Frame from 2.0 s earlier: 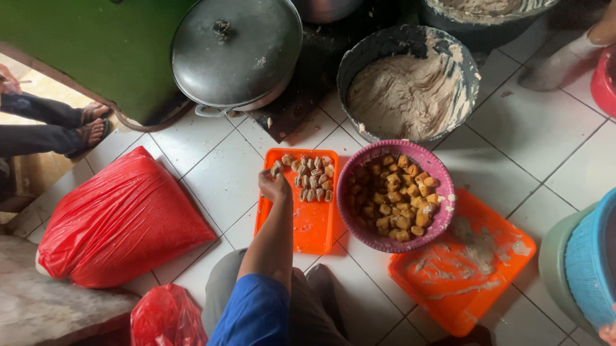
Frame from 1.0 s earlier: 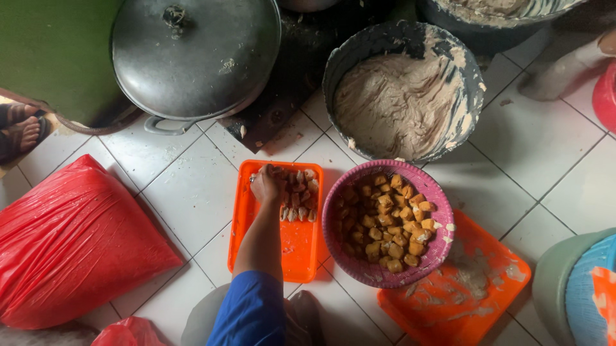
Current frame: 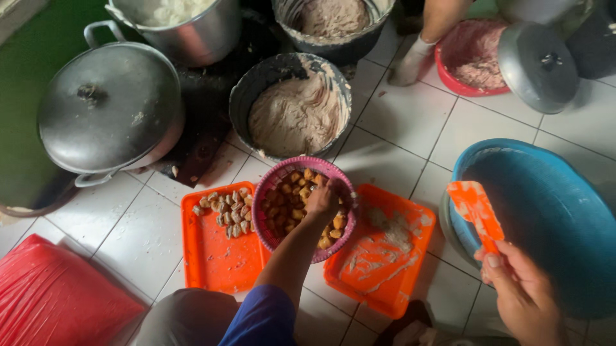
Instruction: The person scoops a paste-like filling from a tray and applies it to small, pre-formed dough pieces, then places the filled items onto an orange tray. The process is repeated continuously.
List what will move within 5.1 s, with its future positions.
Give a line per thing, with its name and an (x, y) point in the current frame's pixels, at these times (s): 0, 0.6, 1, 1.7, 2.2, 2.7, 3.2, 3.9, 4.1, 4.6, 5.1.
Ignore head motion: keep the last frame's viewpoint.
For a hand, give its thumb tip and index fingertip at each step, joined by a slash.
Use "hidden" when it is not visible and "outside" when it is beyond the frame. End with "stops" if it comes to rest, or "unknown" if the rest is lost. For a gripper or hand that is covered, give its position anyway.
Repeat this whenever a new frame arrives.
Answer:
orange plastic spatula: (479, 217) (434, 210) (386, 215) (394, 236) (400, 233) (406, 227) (367, 218) (411, 241) (407, 242) (370, 248) (356, 263)
small golden fried dough piece: hidden hidden (367, 245) (379, 265) (384, 269) (375, 260) (354, 249) (314, 254) (318, 252) (310, 253) (303, 254)
left hand: (343, 199)/(339, 182) (341, 196)/(346, 192) (355, 244)/(361, 238) (372, 277)/(375, 253) (376, 285)/(377, 257) (370, 274)/(369, 263) (348, 254)/(355, 255) (302, 258)/(312, 254) (305, 258)/(317, 254) (297, 261)/(307, 256) (290, 259)/(298, 256)
right hand: (491, 259)/(484, 241) (435, 241)/(430, 233) (378, 259)/(383, 239) (387, 273)/(384, 262) (396, 271)/(391, 261) (387, 268)/(387, 250) (374, 246)/(368, 241) (419, 244)/(418, 247) (416, 248)/(415, 248) (373, 244)/(372, 247) (357, 263)/(351, 258)

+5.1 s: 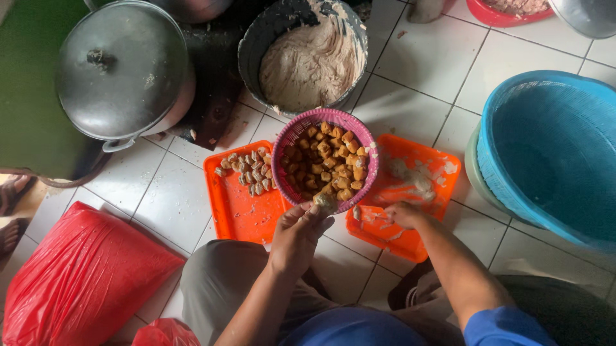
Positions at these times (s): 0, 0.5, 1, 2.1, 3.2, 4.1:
orange plastic spatula: (377, 213) (420, 188) (430, 183) (397, 190) (387, 188) (446, 173)
small golden fried dough piece: (325, 203) (347, 177) (384, 177) (325, 200) (333, 196) (372, 174)
left hand: (312, 209)/(320, 205) (337, 180)/(341, 179) (374, 184)/(372, 186) (310, 208)/(312, 208) (319, 204)/(320, 203) (363, 181)/(362, 179)
right hand: (379, 213)/(373, 209) (443, 200)/(433, 196) (454, 209)/(452, 196) (403, 188)/(398, 187) (390, 190)/(390, 192) (474, 191)/(466, 180)

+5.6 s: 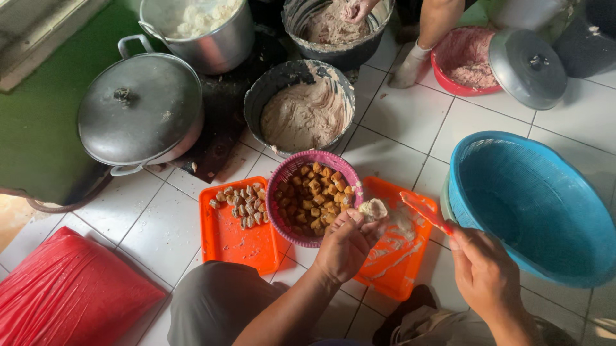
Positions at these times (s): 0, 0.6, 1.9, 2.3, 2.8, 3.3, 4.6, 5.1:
orange plastic spatula: (426, 213) (414, 229) (404, 229) (406, 226) (401, 223) (395, 235) (447, 220) (451, 224)
small golden fried dough piece: (372, 210) (375, 222) (368, 218) (367, 210) (358, 205) (359, 209) (260, 194) (214, 212)
left hand: (357, 216)/(355, 221) (365, 224)/(362, 229) (370, 228)/(355, 205) (370, 223)/(355, 204) (365, 217)/(350, 197) (360, 218)/(347, 197) (264, 187)/(257, 184) (211, 198)/(206, 206)
right hand: (452, 239)/(449, 222) (438, 248)/(435, 235) (435, 251)/(427, 231) (436, 248)/(430, 230) (417, 256)/(416, 238) (423, 263)/(417, 243) (468, 247)/(456, 235) (448, 232)/(447, 226)

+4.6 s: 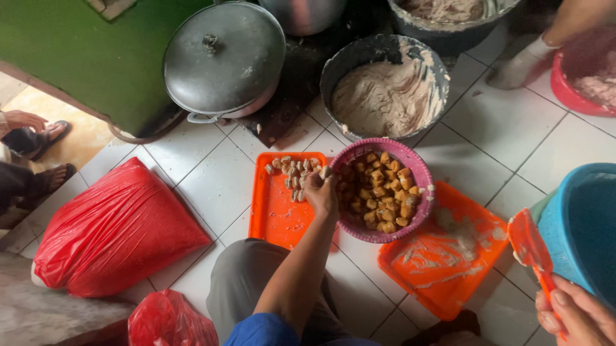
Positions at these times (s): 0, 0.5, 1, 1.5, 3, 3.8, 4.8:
orange plastic spatula: (535, 255) (532, 258) (522, 268) (566, 237) (491, 216) (466, 223) (458, 230)
small golden fried dough piece: (325, 173) (272, 178) (275, 177) hidden hidden hidden hidden
left hand: (331, 167)/(324, 162) (272, 164)/(266, 170) (285, 173)/(281, 171) (297, 159)/(284, 146) (410, 205)/(417, 193) (448, 266)/(443, 252) (429, 265)/(428, 261)
right hand: (557, 294)/(541, 274) (528, 267)/(525, 259) (524, 272)/(527, 267) (583, 262)/(578, 252) (473, 249)/(477, 247) (456, 257)/(457, 249) (454, 265)/(453, 253)

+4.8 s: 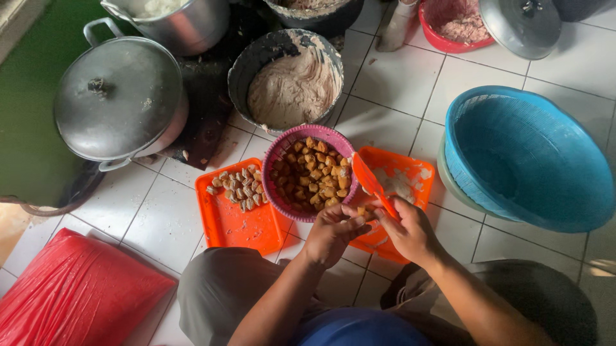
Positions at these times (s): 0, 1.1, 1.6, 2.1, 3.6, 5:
orange plastic spatula: (372, 183) (414, 183) (388, 203) (361, 216) (397, 183) (389, 181)
small golden fried dough piece: (365, 211) (335, 206) (326, 196) (296, 202) (355, 179) (353, 174)
left hand: (358, 221)/(356, 218) (329, 211)/(329, 210) (319, 198)/(321, 198) (284, 208)/(287, 205) (356, 186)/(352, 190) (350, 177)/(353, 177)
right hand: (377, 213)/(374, 203) (420, 180)/(423, 187) (394, 196)/(394, 198) (364, 214)/(360, 212) (423, 201)/(422, 192) (423, 208)/(409, 190)

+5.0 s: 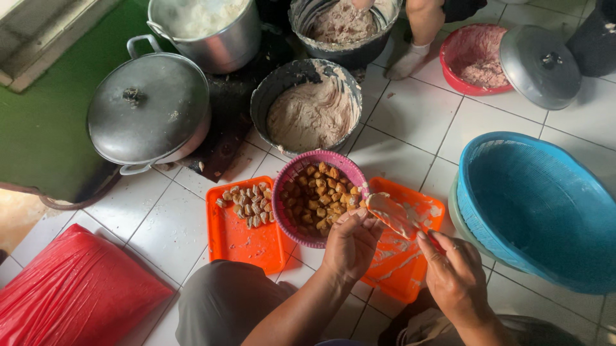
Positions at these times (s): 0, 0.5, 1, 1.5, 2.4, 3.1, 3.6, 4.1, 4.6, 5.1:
orange plastic spatula: (400, 220) (410, 226) (425, 224) (421, 232) (432, 235) (430, 217) (421, 217) (424, 220) (418, 221) (413, 216)
small golden fried dough piece: (365, 209) (371, 201) (388, 224) (379, 218) (378, 232) (369, 201) (372, 197) (378, 205) (375, 205) (364, 197)
left hand: (362, 211)/(364, 212) (356, 205)/(353, 208) (372, 222)/(377, 223) (365, 216)/(368, 219) (365, 227)/(370, 224) (358, 204)/(355, 206) (365, 206)/(357, 185) (371, 215)/(363, 195) (374, 219)/(364, 189) (365, 209)/(347, 189)
right hand: (432, 251)/(420, 232) (458, 252)/(438, 237) (461, 244)/(458, 232) (464, 246)/(451, 236) (470, 247)/(465, 236) (450, 250)/(449, 235) (443, 248)/(437, 229) (462, 247)/(451, 227) (445, 246)/(440, 226) (429, 253)/(422, 237)

